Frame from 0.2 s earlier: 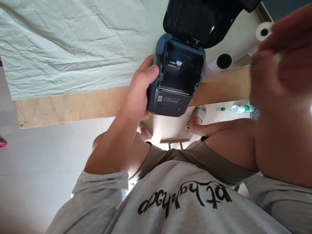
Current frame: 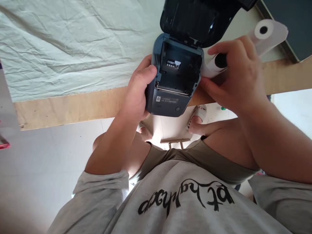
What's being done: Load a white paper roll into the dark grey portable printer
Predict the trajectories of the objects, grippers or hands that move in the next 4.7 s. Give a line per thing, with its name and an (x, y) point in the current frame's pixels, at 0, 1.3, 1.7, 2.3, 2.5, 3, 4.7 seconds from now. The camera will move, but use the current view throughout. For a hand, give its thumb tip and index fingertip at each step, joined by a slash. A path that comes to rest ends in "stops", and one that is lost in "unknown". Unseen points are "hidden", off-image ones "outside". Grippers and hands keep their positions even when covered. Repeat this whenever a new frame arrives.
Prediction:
white paper roll with wide black core: (214, 66) (217, 67) (216, 72) (193, 56) (178, 70) (178, 80) (174, 96)
left hand: (154, 60)/(170, 62) (153, 64)/(169, 61) (153, 66)/(169, 61) (160, 70)/(171, 61) (160, 72)/(168, 53) (169, 93)/(167, 44) (148, 55)/(168, 65)
right hand: (204, 84)/(211, 54) (216, 81)/(218, 43) (211, 83)/(212, 53) (197, 80)/(206, 50) (199, 73)/(191, 69) unknown

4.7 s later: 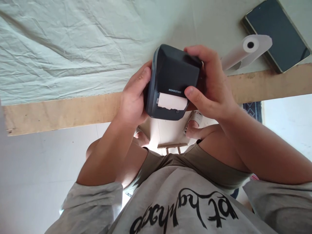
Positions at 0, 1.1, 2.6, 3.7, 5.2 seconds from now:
white paper roll with wide black core: (173, 101) (173, 82) (209, 72) stops
white paper roll with narrow core: (239, 53) (239, 53) (245, 47) (193, 74) (178, 105)
left hand: (148, 63)/(166, 73) (160, 63)/(173, 68) (158, 62)/(172, 65) (164, 72)/(170, 63) (170, 111)/(165, 52)
right hand: (187, 93)/(189, 52) (184, 80)/(181, 68) (227, 63)/(249, 29) (202, 83)/(197, 72) (219, 84)/(219, 61)

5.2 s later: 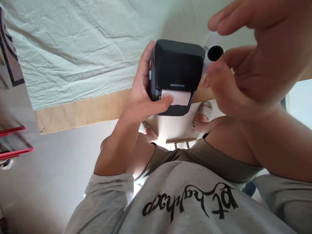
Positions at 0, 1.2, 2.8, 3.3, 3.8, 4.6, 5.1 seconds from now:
dark grey portable printer: (175, 77) (168, 70) (170, 75) stops
white paper roll with wide black core: (212, 57) (212, 57) (212, 57) (212, 57) (212, 57) (209, 62) (210, 64)
white paper roll with narrow core: (175, 98) (170, 94) (173, 77) (208, 57) (248, 34) (256, 26) (256, 26)
left hand: (170, 104)/(159, 43) (132, 49)/(174, 54) (148, 59)/(165, 72) (153, 60)/(165, 67) (138, 52)/(166, 68) (153, 60)/(164, 65) (151, 58)/(166, 63)
right hand: (215, 69)/(214, 43) (190, 85)/(180, 69) (178, 81)/(177, 56) unknown

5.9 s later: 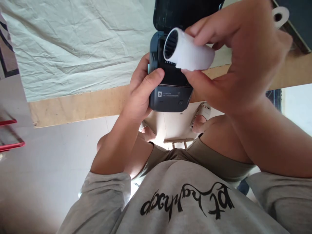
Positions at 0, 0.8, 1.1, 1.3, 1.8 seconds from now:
dark grey portable printer: (172, 72) (176, 74) (182, 71) (181, 72) (180, 73)
white paper roll with wide black core: (189, 51) (175, 79) (179, 89) (176, 99) (177, 100)
left hand: (162, 66)/(167, 59) (174, 89)/(170, 40) (171, 95)/(168, 43) (165, 79)/(174, 46) (173, 70)/(176, 62)

